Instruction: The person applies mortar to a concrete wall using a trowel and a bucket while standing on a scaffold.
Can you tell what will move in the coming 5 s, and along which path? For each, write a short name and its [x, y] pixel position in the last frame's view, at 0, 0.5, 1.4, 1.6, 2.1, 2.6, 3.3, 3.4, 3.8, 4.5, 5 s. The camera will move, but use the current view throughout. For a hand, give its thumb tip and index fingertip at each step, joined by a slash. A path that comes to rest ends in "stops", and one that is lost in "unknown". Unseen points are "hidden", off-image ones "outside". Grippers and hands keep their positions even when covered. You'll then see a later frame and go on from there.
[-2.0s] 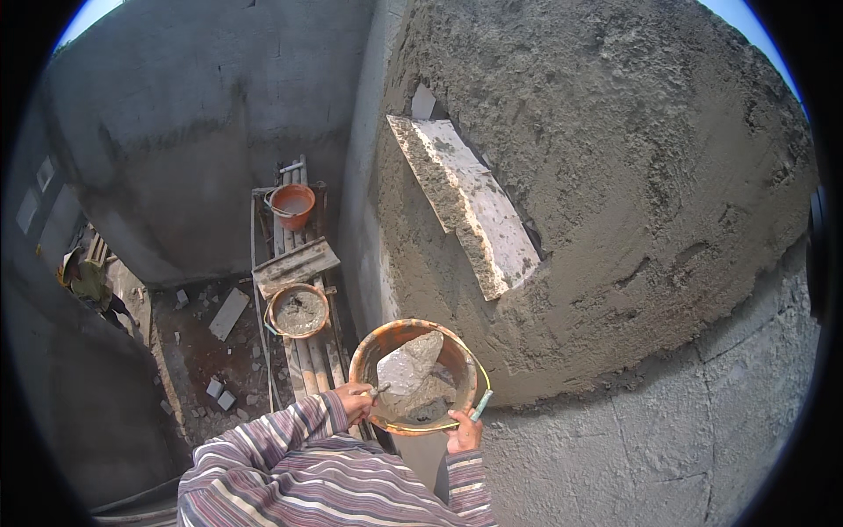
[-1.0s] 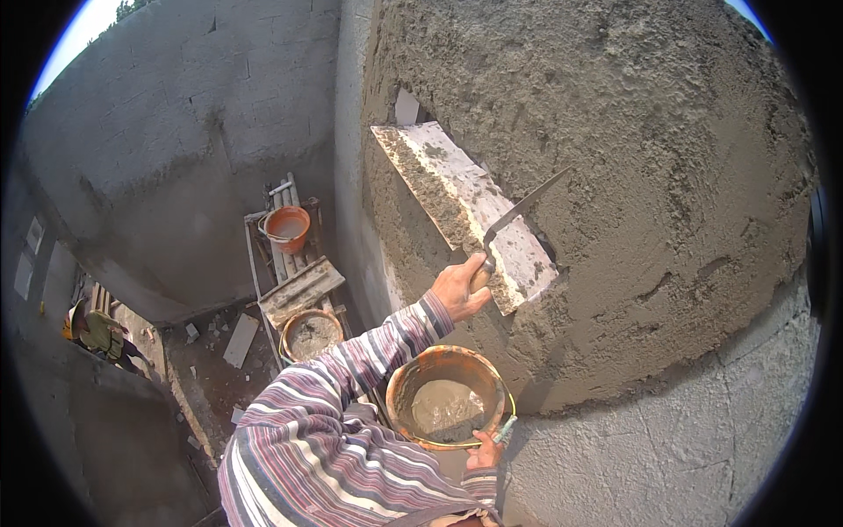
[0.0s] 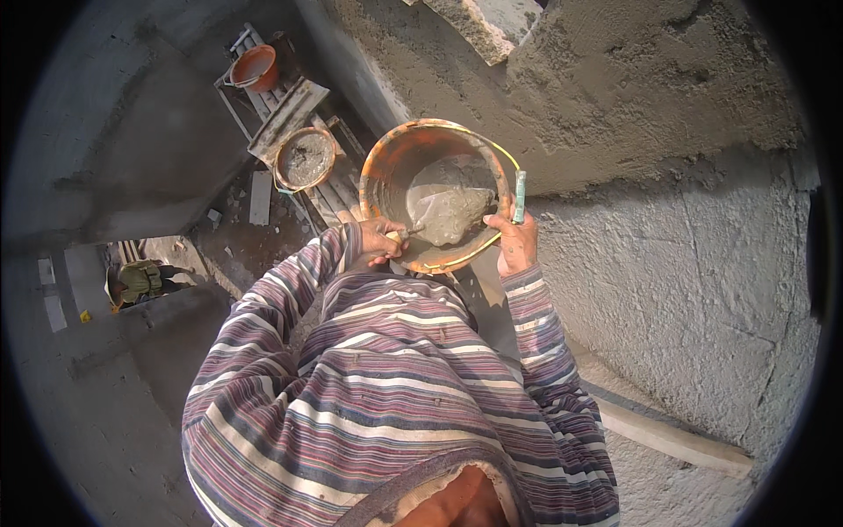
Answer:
pointed steel trowel with wooden handle: [424, 224] [342, 93] outside [378, 142] [408, 207] [397, 192] hidden hidden [436, 92] [423, 222] [417, 167]
orange bucket with yellow handle and teal grip: [435, 196] [436, 159] [433, 165] [431, 171] [413, 178] [422, 163] [453, 203] [457, 203] [459, 201] [429, 193] [449, 165]
left hand: [398, 259]/[405, 253] [327, 153]/[347, 130] [403, 2]/outside [362, 180]/[362, 158] [378, 214]/[380, 214] [374, 225]/[387, 221] unknown
right hand: [487, 220]/[497, 204] [490, 197]/[503, 192] [472, 204]/[489, 204] [474, 208]/[489, 199] [467, 195]/[475, 173] [478, 194]/[492, 185] [494, 237]/[510, 232] [493, 244]/[511, 241] [501, 246]/[516, 238] [486, 207]/[494, 182] [503, 193]/[518, 189]

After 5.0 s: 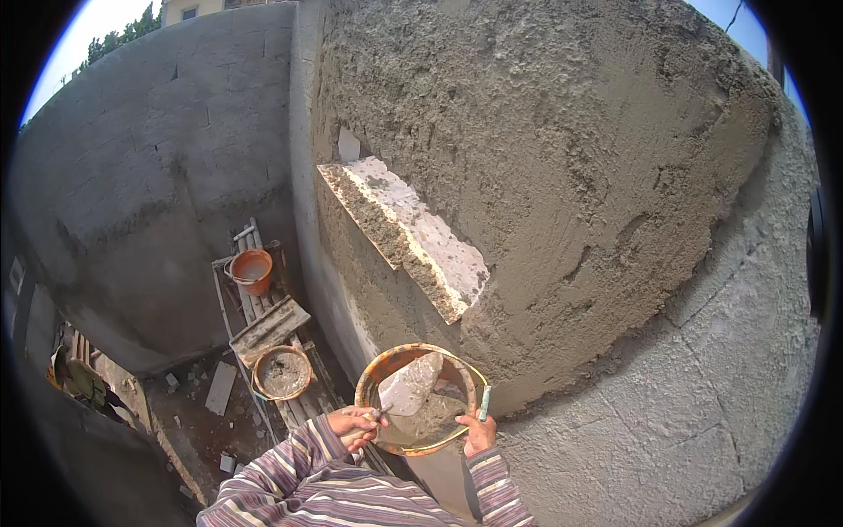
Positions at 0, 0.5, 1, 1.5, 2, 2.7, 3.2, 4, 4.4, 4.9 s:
pointed steel trowel with wooden handle: [394, 401] [214, 116] [478, 276] [383, 432] [402, 410] [381, 432] [384, 422] [322, 269] [280, 76] [424, 440]
orange bucket with yellow handle and teal grip: [416, 399] [428, 425] [431, 434] [417, 421] [395, 415] [378, 407] [397, 394] [429, 418] [447, 448] [447, 455]
left hand: [373, 425]/[386, 424] [276, 114]/[257, 116] [454, 337]/[453, 311] [364, 465]/[360, 450] [369, 421]/[369, 413] [367, 454]/[369, 454] [367, 448]/[374, 447] [337, 322]/[342, 293] [365, 90]/[332, 88] [403, 467]/[408, 449]
right hand: [458, 418]/[470, 414] [471, 448]/[482, 441] [468, 460]/[480, 453] [463, 434]/[470, 419] [441, 418]/[446, 403] [431, 412]/[433, 399] [444, 415]/[452, 405] [473, 441]/[486, 438] [482, 472]/[493, 468] [486, 475]/[494, 468]

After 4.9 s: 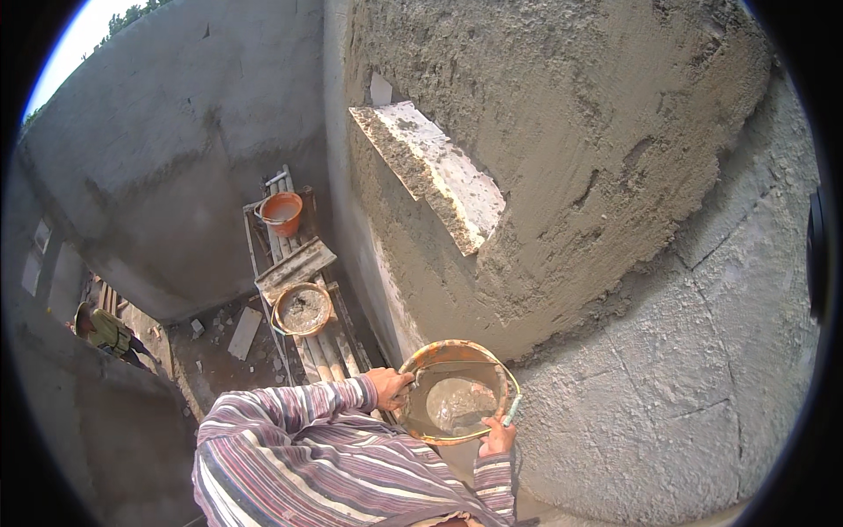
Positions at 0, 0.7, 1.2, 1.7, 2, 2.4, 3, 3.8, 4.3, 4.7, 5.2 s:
pointed steel trowel with wooden handle: [428, 369] [406, 367] [398, 306] [255, 103] [512, 170] [397, 375] [410, 363] [295, 137] [471, 273] [406, 333] [401, 361]
orange bucket with yellow handle and teal grip: [450, 391] [414, 337] [428, 326] [438, 369] [434, 381] [430, 375] [407, 338] [445, 351] [446, 372] [426, 351] [403, 331]
left hand: [403, 396]/[412, 377] [379, 368]/[387, 375] [375, 337]/[393, 332] [317, 92]/[290, 98] [495, 230]/[493, 194] [377, 399]/[373, 389] [384, 376]/[391, 378] [335, 164]/[327, 150] [458, 325]/[461, 294] [384, 352]/[380, 345] [380, 365]/[387, 371]
right hand: [486, 418]/[495, 412] [457, 352]/[467, 335] [470, 354]/[479, 346] [474, 397]/[486, 393] [475, 411]/[487, 406] [472, 399]/[482, 388] [453, 352]/[462, 331] [488, 384]/[497, 374] [479, 403]/[491, 396] [464, 375]/[478, 358] [447, 349]/[455, 326]

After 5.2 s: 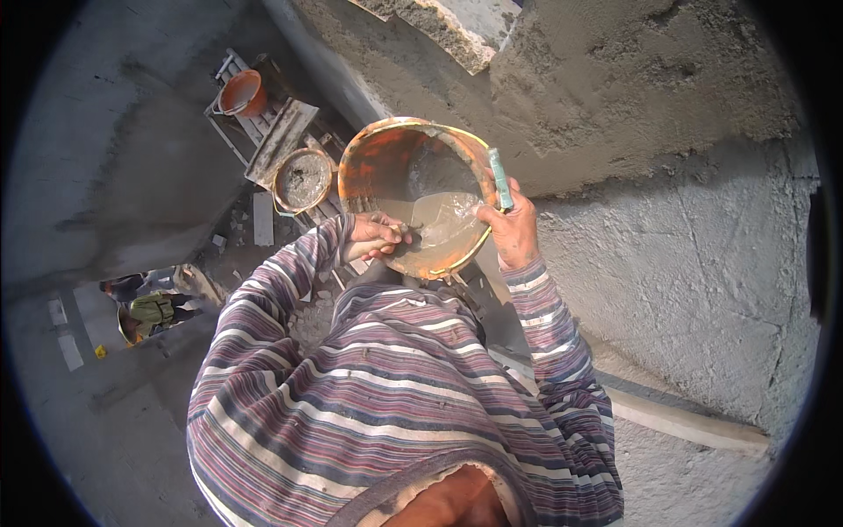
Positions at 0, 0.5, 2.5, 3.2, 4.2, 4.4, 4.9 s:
pointed steel trowel with wooden handle: [424, 227] [397, 159] [422, 214] [156, 73] [451, 203] [420, 175] [435, 209]
orange bucket with yellow handle and teal grip: [416, 198] [444, 161] [404, 182] [468, 203] [448, 198] [444, 185] [432, 174]
left hand: [400, 240]/[411, 242] [384, 208]/[401, 196] [401, 241]/[414, 239] [234, 37]/[206, 42] [420, 231]/[416, 222] [403, 214]/[399, 202] [403, 228]/[403, 209]
right hand: [478, 210]/[483, 176] [509, 192]/[520, 174] [470, 190]/[474, 156] [525, 240]/[536, 216] [512, 225]/[523, 191] [510, 213]/[520, 180] [498, 193]/[506, 159]

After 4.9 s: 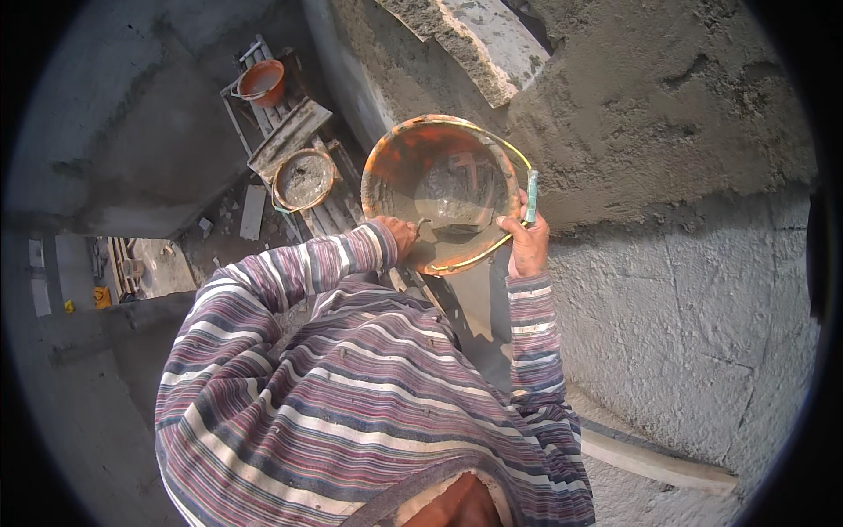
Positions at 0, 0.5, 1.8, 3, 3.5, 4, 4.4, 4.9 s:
pointed steel trowel with wooden handle: [435, 228] [413, 195] [430, 186] [442, 258] [441, 252] [477, 252] [348, 86] [584, 138]
orange bucket with yellow handle and teal grip: [440, 194] [433, 193] [462, 215] [482, 274] [467, 243] [494, 227] [494, 250] [494, 296]
left hand: [401, 241]/[405, 222] [391, 220]/[389, 214] [402, 228]/[429, 218] [414, 277]/[417, 260] [417, 251]/[417, 256] [439, 274]/[455, 271] [417, 185]/[400, 122] [543, 200]/[530, 170]
right hand: [499, 221]/[511, 191] [485, 220]/[495, 193] [516, 250]/[526, 230] [520, 306]/[531, 288] [515, 268]/[523, 245] [540, 272]/[548, 251] [537, 288]/[544, 280] [528, 330]/[535, 323]

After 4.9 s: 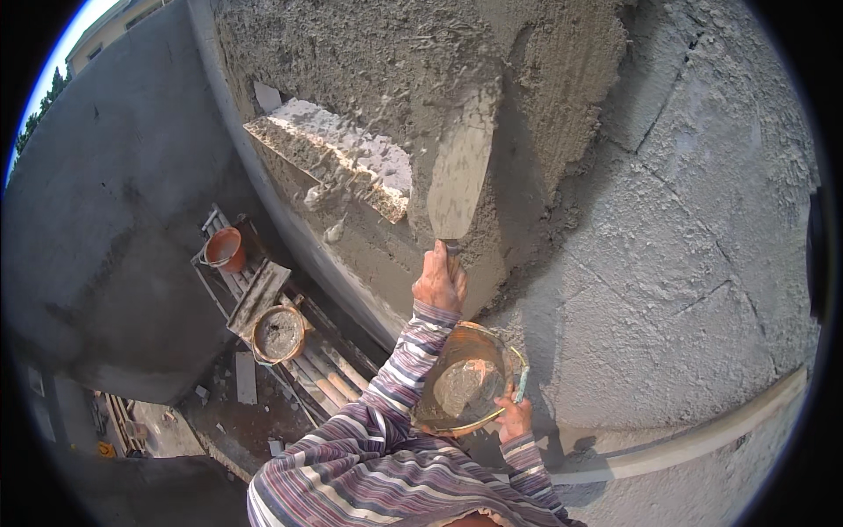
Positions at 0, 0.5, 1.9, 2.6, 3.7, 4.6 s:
pointed steel trowel with wooden handle: [452, 211] [410, 356] hidden [401, 397] [306, 397] [305, 461]
orange bucket with yellow handle and teal grip: [456, 378] [451, 362] [465, 403] [418, 381] [283, 381] [283, 472]
mortar-coated bucket full of wet mortar: hidden hidden [502, 460] [424, 463] [444, 420] [338, 366]
left hand: [442, 276]/[417, 256] [373, 387]/[382, 367] [458, 410]/[470, 407] [373, 378]/[376, 375] [263, 399]/[258, 395] [269, 493]/[269, 500]
right hand: [499, 396]/[505, 387] [483, 387]/[491, 375] [439, 423]/[450, 411] [445, 484]/[455, 493] [449, 418]/[448, 429] [349, 363]/[348, 370]

